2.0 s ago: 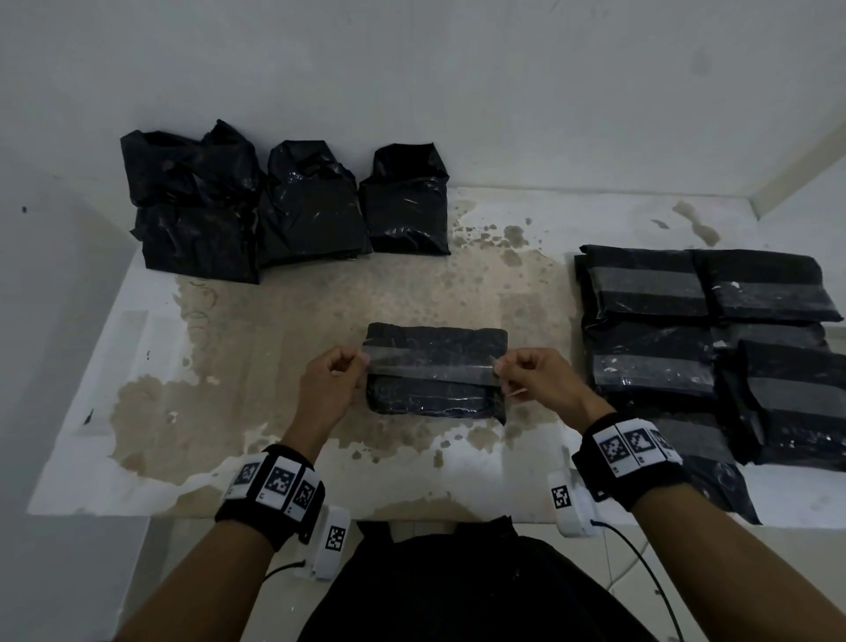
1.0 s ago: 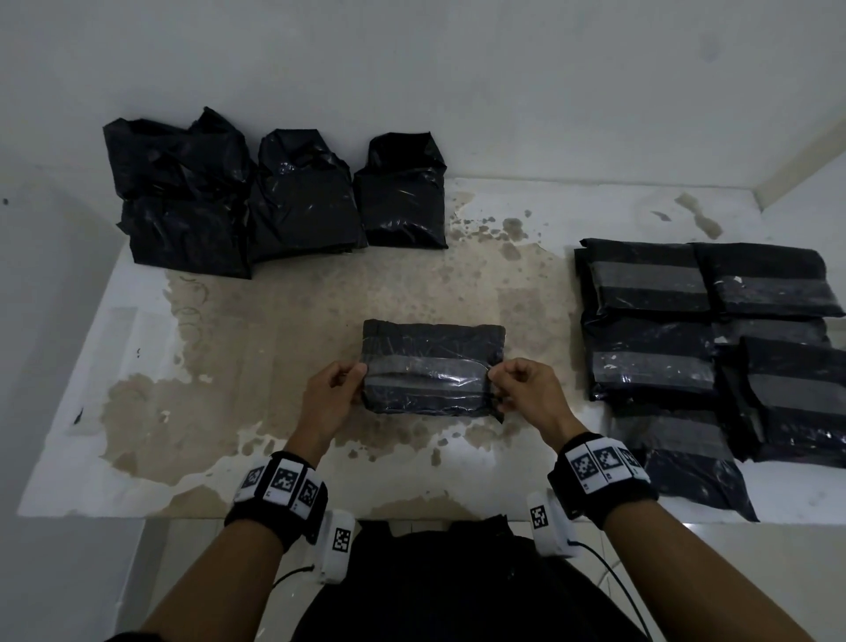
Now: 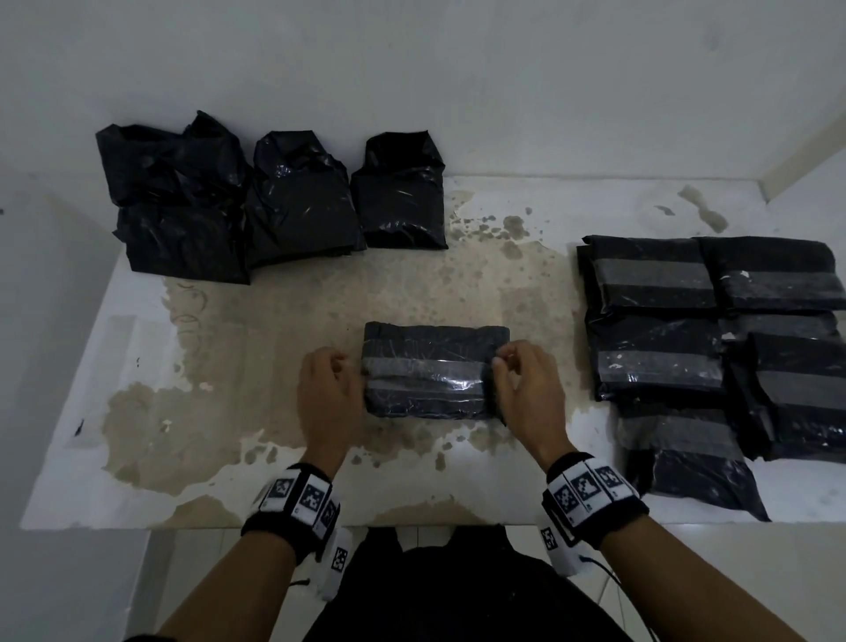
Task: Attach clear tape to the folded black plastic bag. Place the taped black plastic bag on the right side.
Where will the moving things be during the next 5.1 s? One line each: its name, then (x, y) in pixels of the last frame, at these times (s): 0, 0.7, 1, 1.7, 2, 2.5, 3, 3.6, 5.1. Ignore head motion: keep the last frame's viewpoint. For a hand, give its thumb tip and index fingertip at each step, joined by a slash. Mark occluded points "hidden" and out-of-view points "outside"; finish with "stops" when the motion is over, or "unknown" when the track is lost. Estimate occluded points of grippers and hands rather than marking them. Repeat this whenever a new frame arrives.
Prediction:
black plastic bag: (435, 371) (435, 371) (435, 371) (431, 371) (431, 370) (432, 370) (454, 341) (525, 303) (671, 345)
clear tape strip: (428, 375) (428, 375) (428, 375) (428, 374) (428, 375) (429, 375) (454, 342) (528, 304) (663, 345)
left hand: (346, 363)/(345, 362) (420, 403)/(388, 363) (409, 393)/(379, 358) (416, 374)/(361, 353) (376, 370)/(362, 357) (358, 360)/(377, 376) (403, 330)/(422, 330) (480, 295)/(478, 301) (407, 195)/(377, 169)
right hand: (500, 360)/(500, 358) (463, 414)/(480, 370) (465, 408)/(491, 364) (454, 374)/(495, 352) (492, 375)/(497, 350) (500, 365)/(498, 347) (526, 333)/(522, 319) (586, 305)/(593, 299) (653, 344)/(690, 326)

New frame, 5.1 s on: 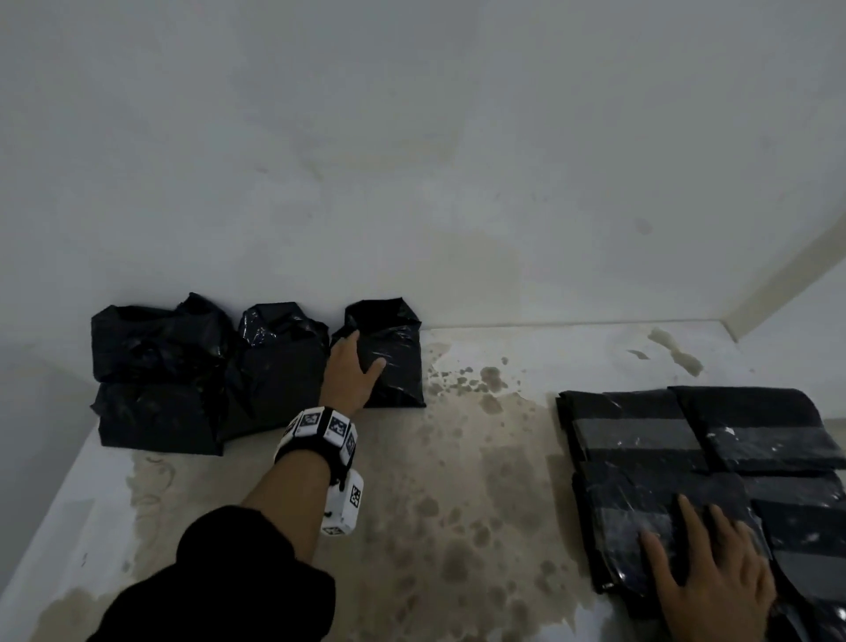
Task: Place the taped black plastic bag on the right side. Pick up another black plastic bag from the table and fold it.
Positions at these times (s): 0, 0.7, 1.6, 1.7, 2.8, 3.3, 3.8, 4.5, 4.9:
clear tape strip: (657, 532) (675, 535) stops
black plastic bag: (383, 355) (406, 373) (409, 565) (409, 564) (405, 581) (396, 574) (409, 582) (418, 587) (420, 576)
left hand: (382, 359)/(354, 334) (412, 384)/(380, 358) (407, 580)/(374, 537) (407, 582)/(373, 538) (361, 493)/(363, 493) (360, 513)/(354, 499) (357, 546)/(353, 542) (352, 502)/(360, 502) (366, 506)/(365, 500)
right hand: (645, 534)/(683, 505) (644, 529)/(682, 501) (586, 524)/(598, 488) (473, 548)/(466, 506) (488, 495)/(474, 502) (433, 526)/(428, 526) (451, 526)/(445, 526) (464, 497)/(457, 513) (465, 489)/(462, 489)

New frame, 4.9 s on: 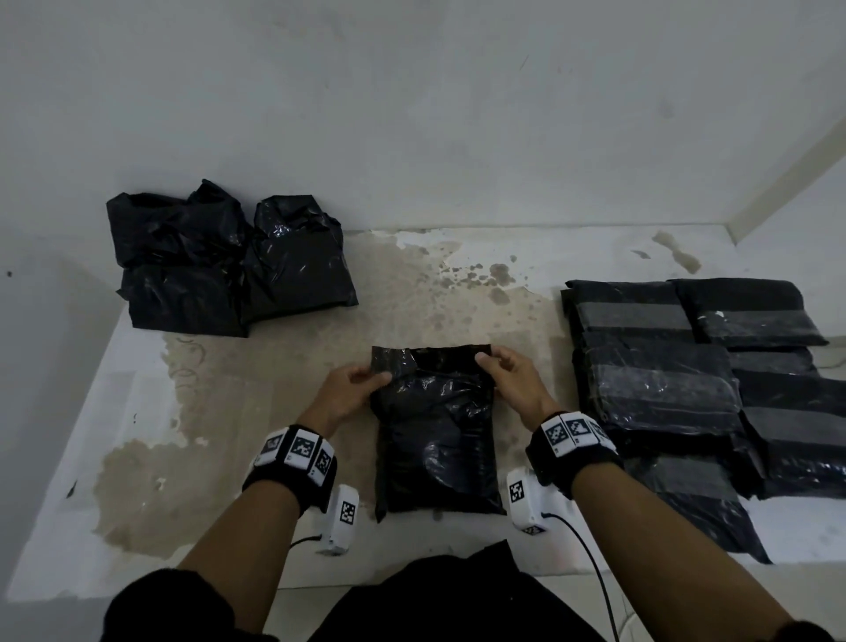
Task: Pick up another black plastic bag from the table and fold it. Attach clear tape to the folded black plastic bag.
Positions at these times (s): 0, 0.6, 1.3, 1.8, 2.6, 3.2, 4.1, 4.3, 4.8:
left hand: (386, 376)/(385, 372) (378, 374)/(382, 386) (388, 389)/(381, 393) (373, 413)/(371, 388) (421, 455)/(407, 413) (407, 455)/(374, 415) (250, 405)/(247, 367) (256, 401)/(257, 376) (256, 385)/(254, 382)
right hand: (477, 360)/(473, 361) (481, 374)/(479, 372) (490, 380)/(480, 392) (485, 425)/(475, 412) (436, 472)/(447, 424) (476, 455)/(502, 422) (419, 463)/(428, 416) stops

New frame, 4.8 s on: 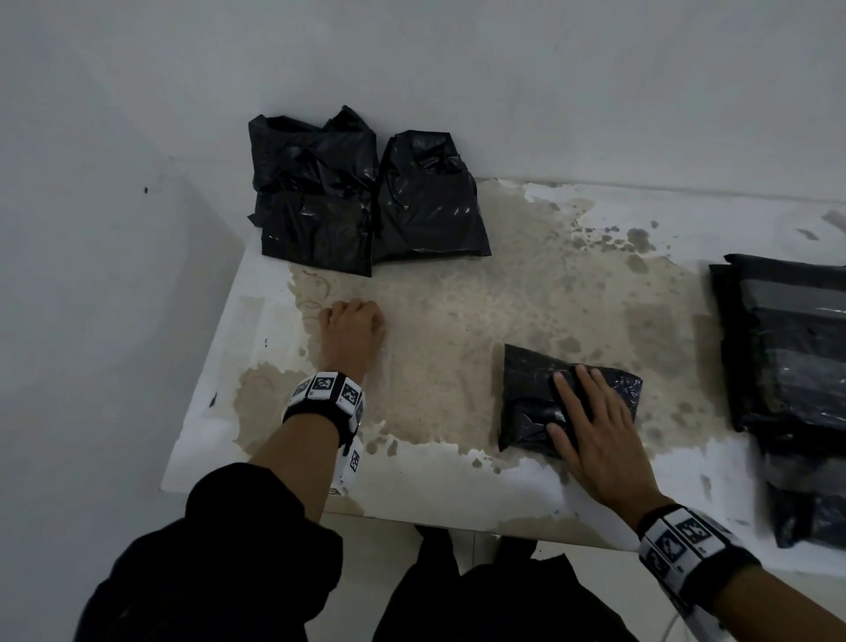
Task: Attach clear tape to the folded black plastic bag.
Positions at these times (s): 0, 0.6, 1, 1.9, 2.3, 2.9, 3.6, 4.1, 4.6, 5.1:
clear tape strip: hidden (377, 355) (402, 374) (582, 327) (580, 326) (564, 374) (560, 394) (559, 404) (558, 409) (553, 411)
left hand: (380, 325)/(377, 322) (385, 339)/(379, 338) (420, 359)/(410, 359) (515, 305)/(509, 303) (530, 310)/(516, 307) (500, 358)/(494, 357) (513, 388)/(501, 396) (498, 401)/(496, 405) (496, 408)/(491, 411) (492, 409)/(493, 412)
right hand: (554, 423)/(564, 376) (550, 419)/(558, 374) (547, 427)/(544, 396) (655, 333)/(640, 336) (644, 330)/(638, 342) (624, 379)/(612, 386) (619, 400)/(610, 407) (621, 410)/(616, 417) stops

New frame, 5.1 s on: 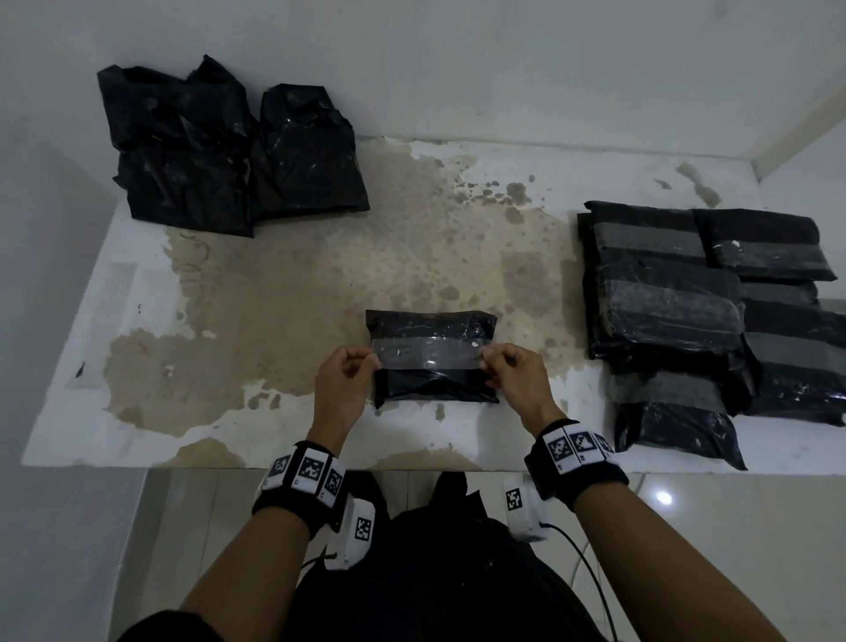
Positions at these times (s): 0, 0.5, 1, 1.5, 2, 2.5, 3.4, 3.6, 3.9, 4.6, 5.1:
black plastic bag: (432, 357) (432, 357) (432, 357) (432, 357) (432, 357) (432, 357) (434, 354) (433, 354) (434, 356) (555, 354) (693, 397)
clear tape strip: (428, 353) (427, 354) (436, 354) (436, 354) (436, 354) (436, 354) (432, 353) (430, 355) (430, 355) (549, 347) (685, 384)
left hand: (371, 356)/(371, 359) (371, 361)/(372, 359) (404, 366)/(403, 332) (432, 386)/(418, 344) (433, 383)/(418, 342) (425, 371)/(391, 337) (390, 361)/(373, 344) (379, 358)/(373, 340) (368, 358)/(374, 361) (467, 330)/(488, 345) (477, 389)/(461, 349)
right hand: (488, 353)/(480, 355) (474, 355)/(483, 352) (464, 362)/(464, 337) (439, 387)/(464, 348) (445, 378)/(478, 346) (458, 376)/(487, 347) (479, 357)/(485, 350) (486, 358)/(483, 352) (493, 361)/(488, 353) (590, 335)/(602, 320) (724, 371)/(738, 374)

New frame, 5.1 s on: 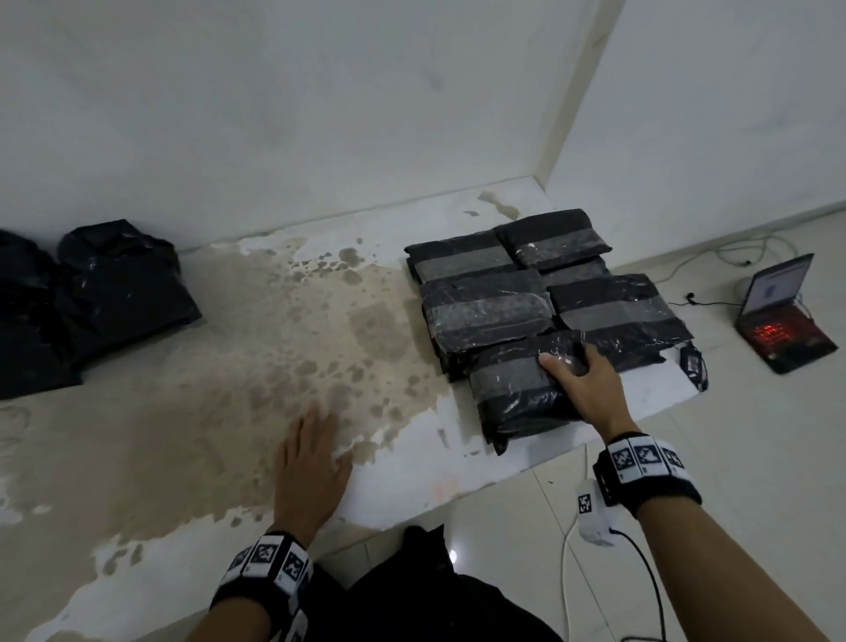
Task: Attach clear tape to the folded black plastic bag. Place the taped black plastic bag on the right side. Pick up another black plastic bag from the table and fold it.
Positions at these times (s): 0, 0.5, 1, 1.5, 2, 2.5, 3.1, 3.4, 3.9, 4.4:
black plastic bag: (130, 286) (130, 286) (130, 286) (130, 286) (133, 283) (235, 445) (271, 461) stops
left hand: (349, 452)/(332, 416) (331, 450)/(330, 422) (217, 418)/(234, 405) (113, 311)/(61, 326) (120, 296)/(102, 294) (209, 471)/(190, 454) (243, 491)/(221, 474) (247, 497)/(224, 480) (220, 443)/(201, 408) (226, 408)/(221, 401)
right hand: (541, 354)/(564, 350) (527, 343)/(570, 317) (284, 389)/(304, 348) (290, 399)/(311, 371) (290, 400)/(306, 368) (295, 400)/(310, 365) (291, 377)/(287, 365) (298, 393)/(292, 383) (305, 376)/(295, 380) (305, 385)/(312, 381)

